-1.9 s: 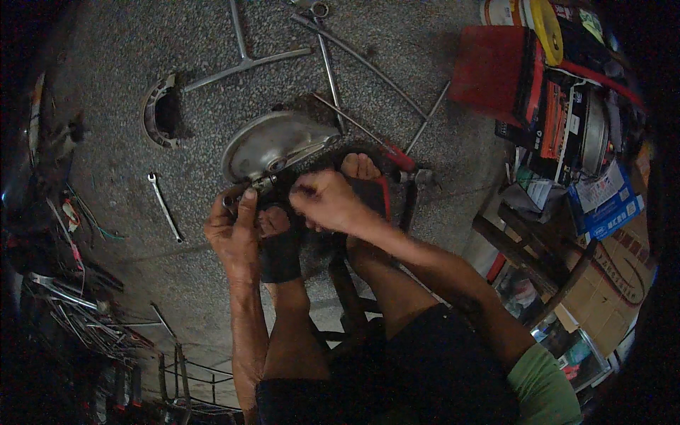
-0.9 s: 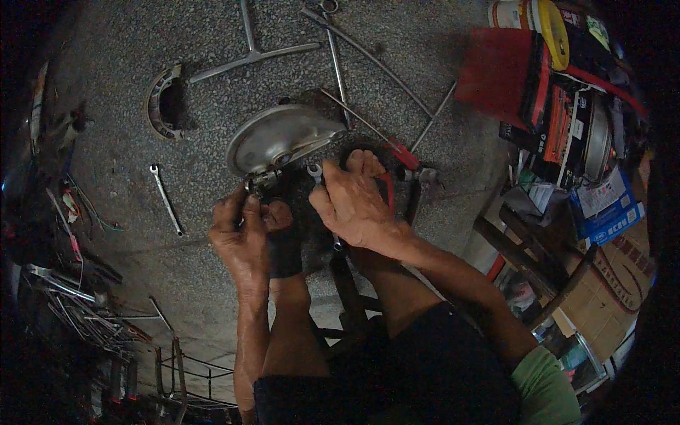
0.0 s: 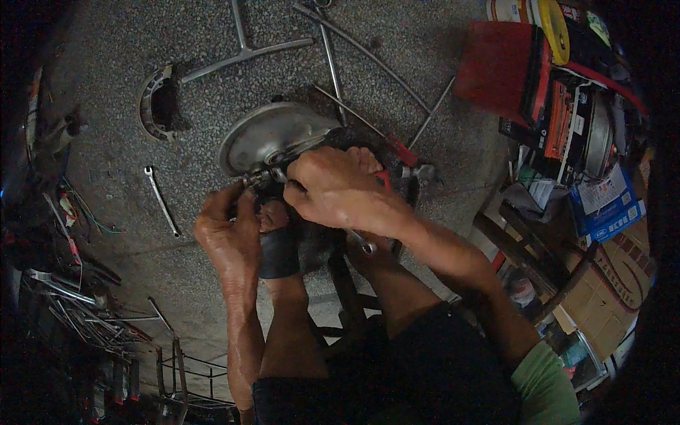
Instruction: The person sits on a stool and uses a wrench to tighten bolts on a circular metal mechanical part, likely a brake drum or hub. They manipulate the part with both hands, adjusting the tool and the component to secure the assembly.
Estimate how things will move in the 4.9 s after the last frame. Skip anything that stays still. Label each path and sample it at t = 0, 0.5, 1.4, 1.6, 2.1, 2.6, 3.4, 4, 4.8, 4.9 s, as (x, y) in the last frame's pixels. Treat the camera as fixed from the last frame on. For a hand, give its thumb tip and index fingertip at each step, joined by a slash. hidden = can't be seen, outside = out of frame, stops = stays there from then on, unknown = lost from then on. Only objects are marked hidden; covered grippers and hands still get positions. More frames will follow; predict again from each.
silver combination wrench: (324, 210) (328, 206) (302, 186) (296, 191) (323, 213) (330, 212) (305, 196) (339, 215) (327, 229) (327, 228)
right hand: (291, 189)/(305, 187) (289, 182)/(305, 177) (298, 192)/(305, 185) (295, 197)/(306, 198) (287, 190)/(306, 190) (290, 191)/(301, 184) (306, 205)/(310, 195) (293, 193)/(312, 190) (289, 200)/(289, 180) (290, 202)/(289, 180)

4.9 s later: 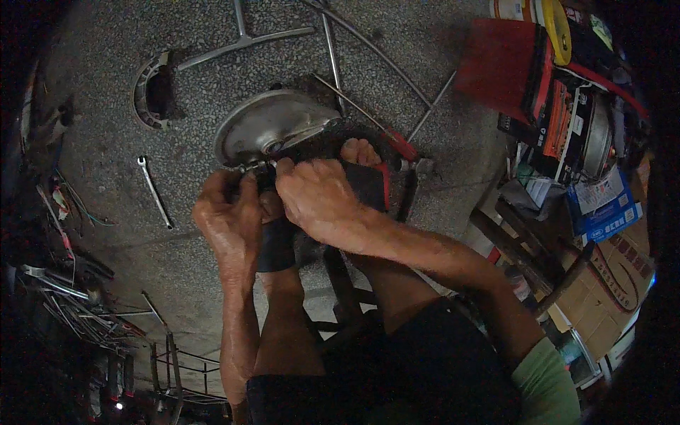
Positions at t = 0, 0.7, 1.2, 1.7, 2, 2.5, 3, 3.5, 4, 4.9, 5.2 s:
silver combination wrench: (324, 221) (310, 215) stops
small metal wrench: hidden (217, 195) (213, 190) (213, 190) (217, 187) (214, 188) (214, 187) (217, 186) (217, 184) stops
left hand: (246, 177)/(241, 182) (237, 180)/(235, 181) (240, 173)/(239, 170) stops
right hand: (286, 194)/(286, 170) (277, 157)/(285, 161) (273, 160)/(276, 170) (273, 163)/(275, 162) (274, 165)/(274, 163) (273, 164)/(273, 162) (274, 163)/(275, 161) (274, 163)/(275, 162) (273, 163)/(275, 164) (274, 164)/(275, 164) (274, 163)/(276, 158)

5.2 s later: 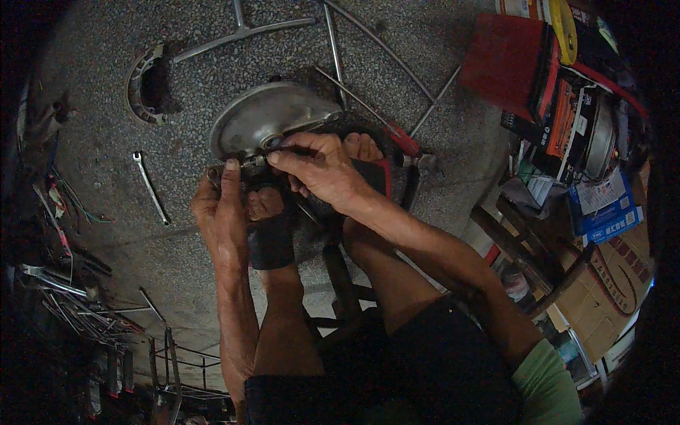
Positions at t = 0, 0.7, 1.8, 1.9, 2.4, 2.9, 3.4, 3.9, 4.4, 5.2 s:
small metal wrench: (214, 177) (210, 179) (87, 255) hidden hidden hidden hidden hidden hidden hidden
left hand: (232, 169)/(236, 173) (228, 169)/(232, 176) (97, 253)/(85, 240) unknown
right hand: (270, 159)/(272, 154) (302, 174)/(296, 159) (321, 140)/(333, 157) (317, 137)/(326, 146) (359, 150)/(362, 144) (391, 178)/(394, 175) (392, 143)/(395, 137) unknown

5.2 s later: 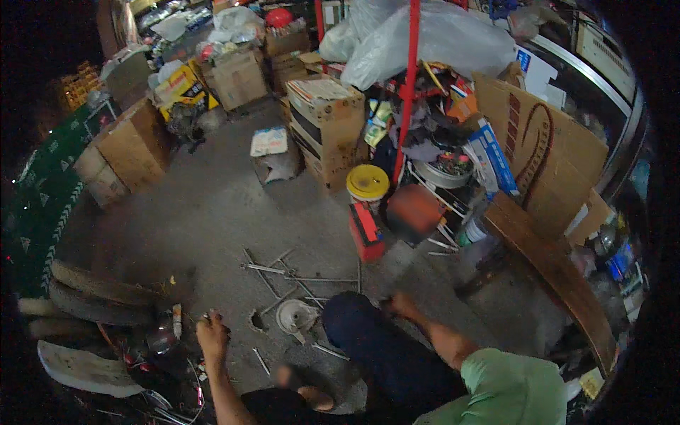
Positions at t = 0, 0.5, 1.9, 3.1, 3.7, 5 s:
small metal wrench: (207, 320) hidden hidden (304, 351) hidden (288, 346)
claw hammer with black grip: (379, 315) (379, 315) (379, 315) (322, 312) (321, 337) (315, 337)
left hand: (210, 311)/(216, 323) (195, 333)/(203, 345) (302, 342)/(302, 348) (313, 346)/(317, 348) (316, 348)/(319, 349) (298, 350)/(288, 349)
right hand: (383, 308)/(387, 303) (410, 350)/(413, 346) (409, 334)/(413, 328) (322, 328)/(329, 328) (320, 346)/(324, 344) (319, 343)/(320, 339)

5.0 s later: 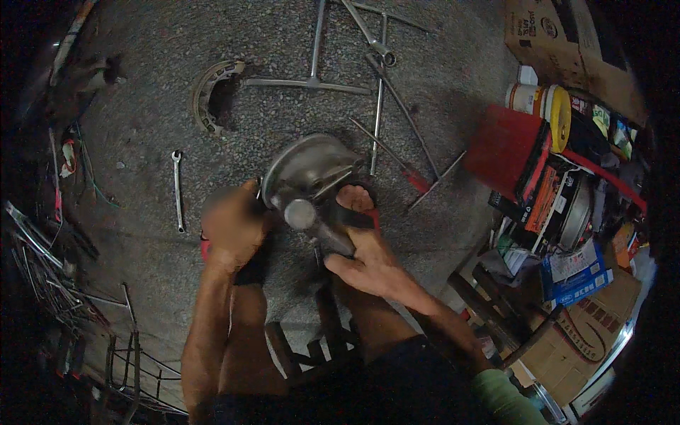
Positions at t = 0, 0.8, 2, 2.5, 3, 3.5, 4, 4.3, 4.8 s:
round metal drum brake plate: (309, 171) (306, 173) (307, 145) stops
small metal wrench: (259, 191) (259, 193) (251, 159) (250, 170) (251, 172) (254, 171) (257, 173) (258, 175) (259, 179)
claw hammer with black grip: (333, 239) (358, 236) (408, 207) (399, 197) stops
left hand: (274, 218)/(255, 197) (277, 218)/(264, 198) (271, 169)/(262, 162) (274, 172)/(273, 167) (274, 172)/(273, 166) (275, 172)/(273, 164) (278, 173)/(273, 169) (278, 175)/(270, 166) (281, 177)/(276, 167)
right hand: (332, 256)/(336, 243) (352, 264)/(353, 253) (402, 230)/(412, 228) (295, 196)/(302, 188) (295, 201)/(310, 178) (289, 202)/(305, 188) (291, 200)/(307, 187) (292, 197)/(310, 182) (293, 198)/(312, 185)

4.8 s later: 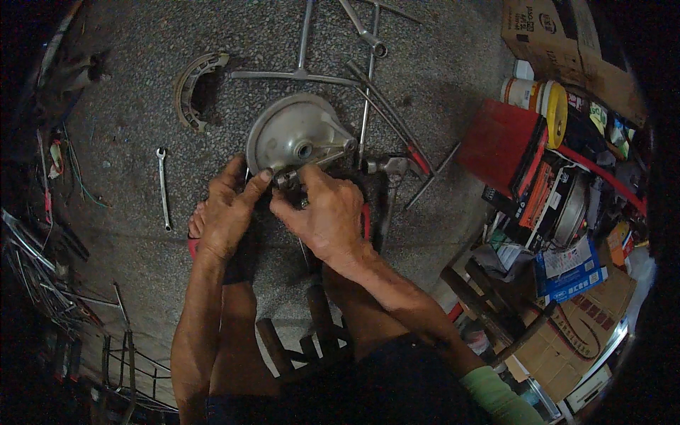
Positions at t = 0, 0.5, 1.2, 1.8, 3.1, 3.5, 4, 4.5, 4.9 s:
round metal drum brake plate: (297, 136) (301, 139) (284, 140) (286, 139) (276, 142) (286, 142) (282, 141) (288, 138) (292, 138)
small metal wrench: (246, 175) (248, 170) (234, 168) (241, 155) (222, 187) (239, 197) (260, 189) (258, 196) (257, 199)
claw hammer with black grip: (391, 194) (391, 194) (391, 194) (391, 194) (391, 194) (391, 194) (395, 197) (361, 219) (326, 244)
left hand: (268, 172)/(264, 162) (276, 185)/(268, 174) (285, 190)/(256, 166) (252, 165)/(252, 163) (238, 186)/(229, 183) (267, 201)/(252, 196) (299, 185)/(281, 177) (280, 208)/(275, 199) (281, 207)/(281, 205)
right hand: (282, 195)/(301, 181) (295, 192)/(307, 180) (302, 190)/(312, 169) (312, 177)/(325, 155) (290, 230)/(294, 199) (393, 205)/(404, 194) (388, 208)/(395, 196) (358, 236)/(363, 214) (339, 245)/(346, 208)

